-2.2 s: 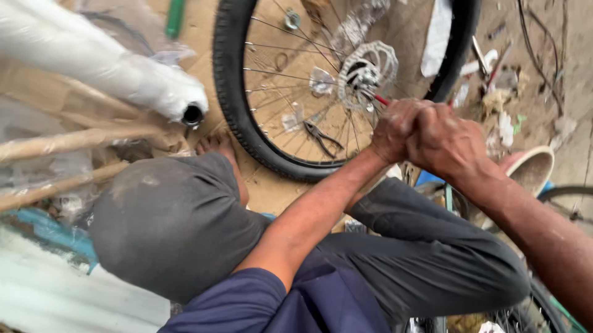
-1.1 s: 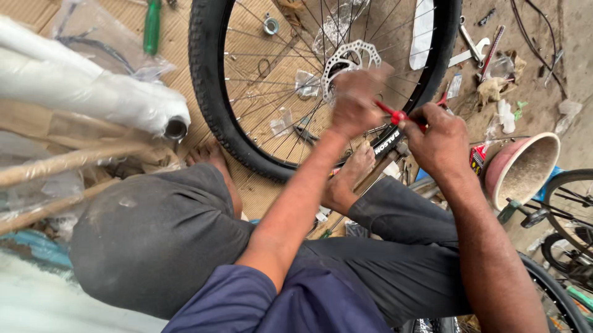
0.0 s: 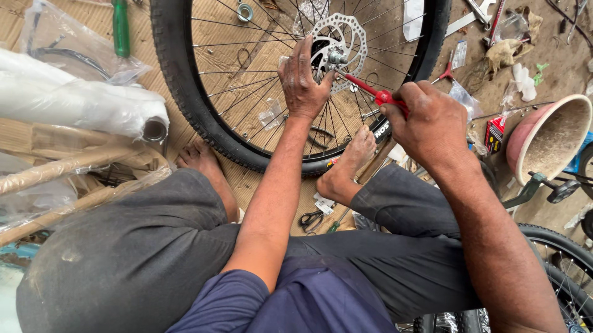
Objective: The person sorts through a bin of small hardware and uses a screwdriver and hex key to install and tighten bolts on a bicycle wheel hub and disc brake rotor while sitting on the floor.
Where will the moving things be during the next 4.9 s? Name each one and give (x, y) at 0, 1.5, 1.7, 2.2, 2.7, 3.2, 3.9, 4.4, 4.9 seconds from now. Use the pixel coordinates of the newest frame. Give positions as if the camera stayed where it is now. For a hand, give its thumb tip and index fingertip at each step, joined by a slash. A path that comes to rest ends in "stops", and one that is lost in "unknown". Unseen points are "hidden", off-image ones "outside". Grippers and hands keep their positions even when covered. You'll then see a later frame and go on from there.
red-handled screwdriver: (382, 96) (376, 89) (377, 86) (373, 82) (370, 88) (366, 76) (338, 66) (384, 95) (366, 84)
left hand: (337, 73)/(307, 38) (333, 68)/(309, 33) (333, 68)/(308, 33) (336, 69)/(310, 35) (337, 71)/(308, 37) (345, 74)/(326, 43) (394, 81)/(377, 86) (389, 103)/(385, 96) (389, 77)/(383, 66)
right hand: (384, 108)/(401, 104) (376, 105)/(391, 99) (377, 101)/(391, 95) (381, 89)/(385, 79) (397, 112)/(380, 94) (376, 77)/(383, 71) (382, 109)/(360, 71) (385, 87)/(393, 64) (366, 87)/(376, 81)

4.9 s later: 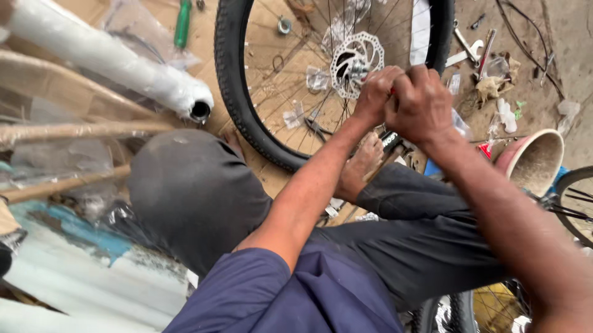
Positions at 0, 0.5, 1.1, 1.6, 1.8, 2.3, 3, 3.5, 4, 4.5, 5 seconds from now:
bicycle wheel with disc brake rotor: (339, 52) (339, 52) (339, 52) (347, 42) (344, 40) (399, 55) (588, 165) (538, 143) (522, 132) (531, 129) (528, 131)
red-handled screwdriver: (391, 92) (371, 71) (408, 99) (409, 138) (424, 171) (468, 188) (517, 210) (518, 206) (423, 196) (429, 198) (429, 196)
left hand: (410, 89)/(405, 79) (407, 83)/(396, 88) (410, 99)/(408, 95) (272, 11)/(256, 13) (217, 13)/(181, 14) (336, 79)/(296, 47) outside outside outside outside outside
right hand: (393, 91)/(402, 86) (407, 104)/(410, 95) (408, 84)/(417, 90) (415, 152)/(425, 146) (433, 193)/(435, 185) (470, 216)/(473, 205) (516, 236)/(508, 221) (496, 229)/(494, 216) (419, 219)/(428, 202) (423, 220)/(435, 205) (421, 217)/(435, 202)

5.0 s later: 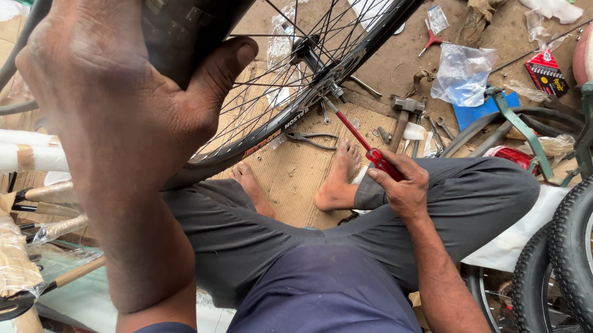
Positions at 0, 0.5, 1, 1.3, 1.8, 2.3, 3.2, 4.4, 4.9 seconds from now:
bicycle wheel with disc brake rotor: (295, 54) (293, 54) (293, 53) (296, 49) (292, 50) (286, 57) (288, 59) (289, 70) (300, 70)
left hand: (213, 81)/(157, 23) (210, 81)/(152, 26) (209, 78)/(152, 24) (217, 84)/(159, 15) (209, 61)/(143, 20) (202, 63)/(138, 16) (202, 56)/(134, 22) (236, 68)/(175, 12) (234, 72)/(183, 22)
right hand: (369, 173)/(380, 152) (368, 172)/(380, 151) (384, 164)/(381, 151) (385, 162)/(373, 156) (383, 159)/(378, 154) (372, 161)/(368, 150) (374, 164)/(361, 161) (373, 182)/(376, 162) (376, 180)/(386, 161)

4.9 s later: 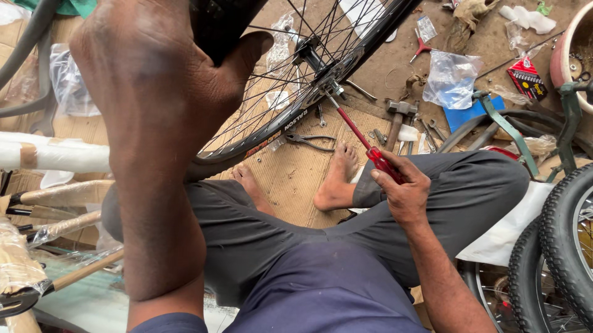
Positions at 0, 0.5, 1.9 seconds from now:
left hand: (241, 59)/(197, 11) (234, 60)/(188, 13) (231, 55)/(177, 19)
right hand: (373, 173)/(381, 154) (375, 171)/(383, 152) (378, 167)/(369, 157)

